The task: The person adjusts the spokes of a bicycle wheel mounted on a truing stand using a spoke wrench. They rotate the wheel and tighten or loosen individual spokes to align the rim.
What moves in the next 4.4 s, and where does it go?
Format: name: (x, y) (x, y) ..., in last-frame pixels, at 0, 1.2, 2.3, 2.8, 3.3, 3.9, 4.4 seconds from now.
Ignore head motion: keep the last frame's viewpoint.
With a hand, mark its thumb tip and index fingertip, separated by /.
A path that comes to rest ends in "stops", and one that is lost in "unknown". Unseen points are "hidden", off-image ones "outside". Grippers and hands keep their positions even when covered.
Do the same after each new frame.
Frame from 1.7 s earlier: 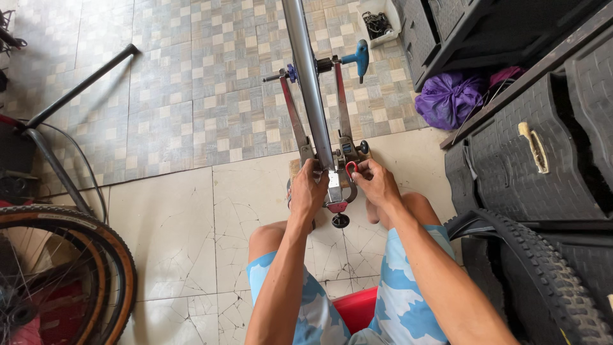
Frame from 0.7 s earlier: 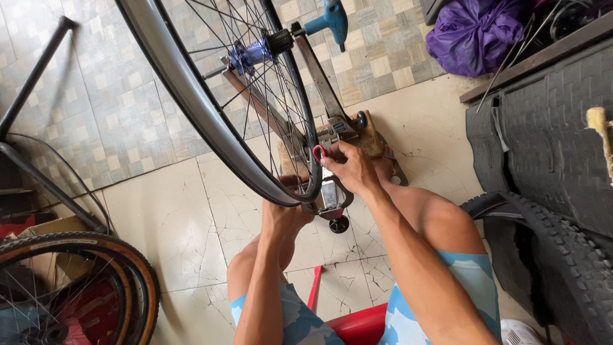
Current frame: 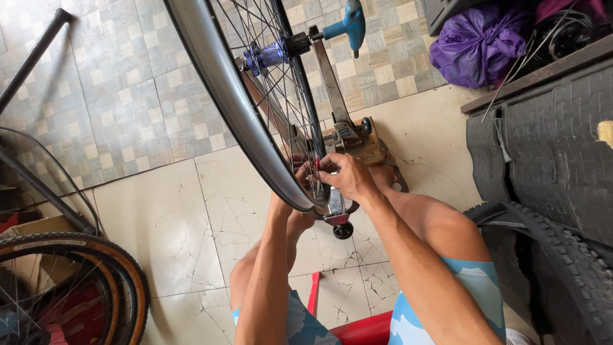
left hand: (307, 163)/(305, 157) (291, 156)/(300, 160) (321, 165)/(317, 166) (325, 163)/(316, 165) (318, 155)/(312, 165) (311, 160)/(308, 162) (311, 162)/(310, 159)

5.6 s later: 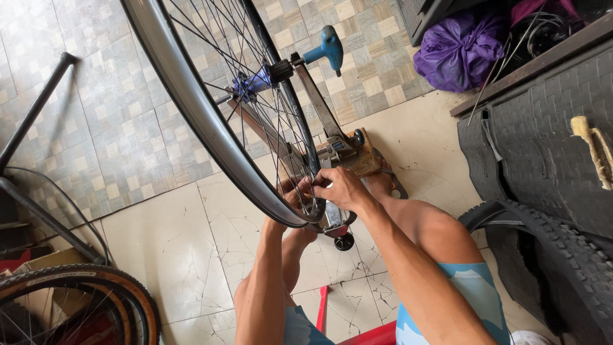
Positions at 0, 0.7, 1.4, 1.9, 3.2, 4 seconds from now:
red spoke wrench: (309, 181) (312, 172) (315, 176) (311, 178) (316, 169) (310, 177)
left hand: (306, 179)/(307, 183) (303, 168)/(299, 172) (292, 171)/(299, 174) (316, 173)/(312, 176) (304, 173)/(299, 169) (306, 175)/(303, 182)
right hand: (315, 190)/(317, 186) (316, 177)/(316, 175) (319, 182)/(322, 180) (313, 184)/(315, 180) (318, 175)/(322, 171) (312, 183)/(310, 179)

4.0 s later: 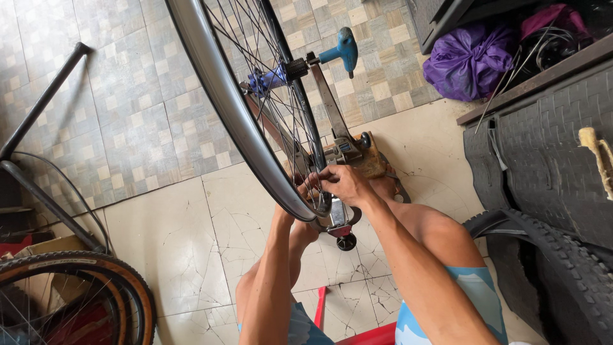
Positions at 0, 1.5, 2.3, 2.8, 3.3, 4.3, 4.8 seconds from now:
bicycle wheel with grey rim and blue hub: (270, 80) (274, 78) (274, 79) (288, 76) (296, 69) (265, 102) (262, 128)
red spoke wrench: (317, 176) (323, 177) (323, 178) (315, 180) (324, 178) (334, 172) (339, 201)
left hand: (313, 175)/(309, 182) (323, 176)/(320, 181) (325, 177)/(323, 181) (323, 180)/(320, 185) (329, 170)/(326, 174) (300, 204)/(302, 191) (304, 225)/(299, 206)
right hand: (319, 183)/(317, 179) (324, 188)/(330, 181) (327, 188)/(326, 183) (321, 193)/(320, 180) (333, 183)/(330, 177) (335, 181)/(340, 174) (345, 208)/(348, 199)

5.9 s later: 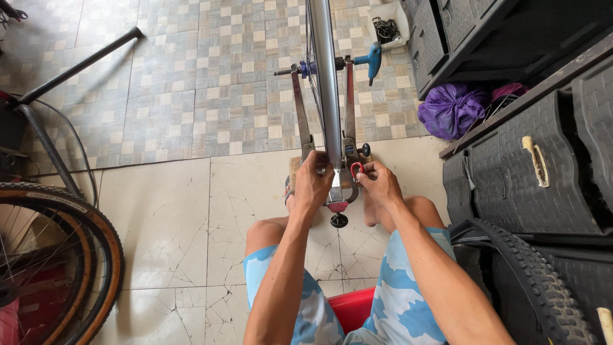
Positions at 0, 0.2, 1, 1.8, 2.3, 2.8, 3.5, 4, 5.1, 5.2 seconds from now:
bicycle wheel with grey rim and blue hub: (322, 66) (322, 66) (323, 66) (320, 69) (313, 74) (318, 72) (318, 74) (313, 77) (343, 79) (340, 80)
red spoke wrench: (356, 171) (357, 170) (354, 171) (347, 154) (342, 156) (336, 156) (340, 159) (345, 158) (342, 159) (340, 157)
left hand: (331, 164)/(326, 157) (330, 171)/(326, 160) (331, 162)/(328, 154) (318, 157)/(320, 159) (332, 155)/(331, 157) (333, 155)/(332, 160) (335, 159)/(335, 162) (332, 155)/(331, 156) (347, 158)/(342, 163) (346, 159)/(341, 163)
right hand: (360, 175)/(362, 171) (360, 175)/(364, 172) (357, 176)/(360, 173) (348, 159)/(350, 158) (344, 162)/(345, 162) (338, 162)/(340, 162) (340, 162)/(336, 161) (346, 161)/(349, 163) stops

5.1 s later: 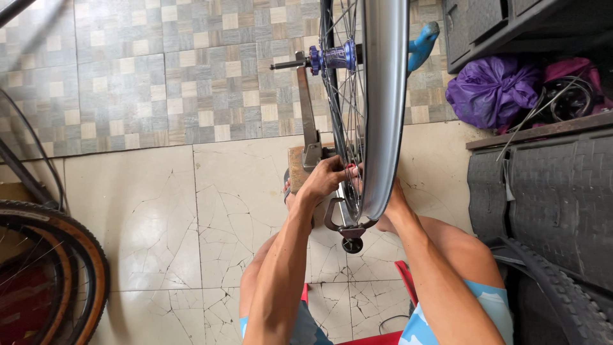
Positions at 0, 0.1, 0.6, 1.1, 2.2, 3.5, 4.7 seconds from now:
bicycle wheel with grey rim and blue hub: (354, 59) (350, 59) (348, 59) (328, 57) (320, 58) (322, 59) (327, 59)
left hand: (358, 171)/(351, 173) (356, 171)/(350, 172) (351, 164)/(350, 163) (332, 163)/(334, 167) (343, 174)/(336, 175) (349, 167)/(348, 169) (336, 160)/(331, 159)
right hand: (356, 179)/(359, 172) (356, 180)/(358, 172) (356, 179)/(356, 173) (357, 170)/(359, 168) (349, 185)/(347, 180) (351, 182)/(354, 179) (361, 170)/(362, 167)

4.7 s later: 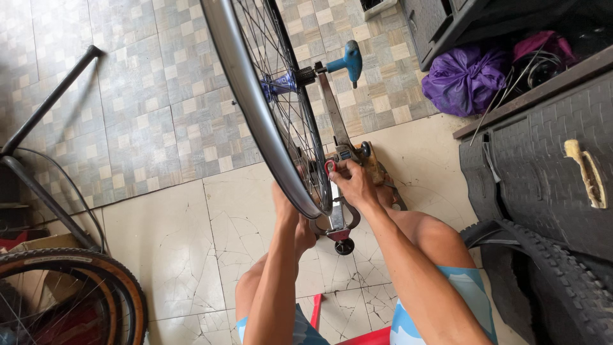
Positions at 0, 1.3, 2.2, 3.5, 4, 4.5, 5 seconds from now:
bicycle wheel with grey rim and blue hub: (278, 84) (278, 84) (276, 86) (276, 80) (290, 83) (294, 76) (299, 77)
red spoke wrench: (330, 168) (323, 181) (326, 179) (320, 177) (325, 176) stops
left hand: (305, 169)/(303, 169) (320, 179)/(322, 177) (329, 176)/(319, 182) (315, 173)/(316, 173) (314, 178)/(316, 174) (319, 176)/(316, 169) (318, 173)/(322, 172)
right hand: (331, 174)/(334, 172) (322, 191)/(328, 186) (329, 187)/(325, 185) (317, 186)/(324, 181) (316, 191)/(328, 186) (326, 186)/(325, 184) (329, 178)/(328, 179)

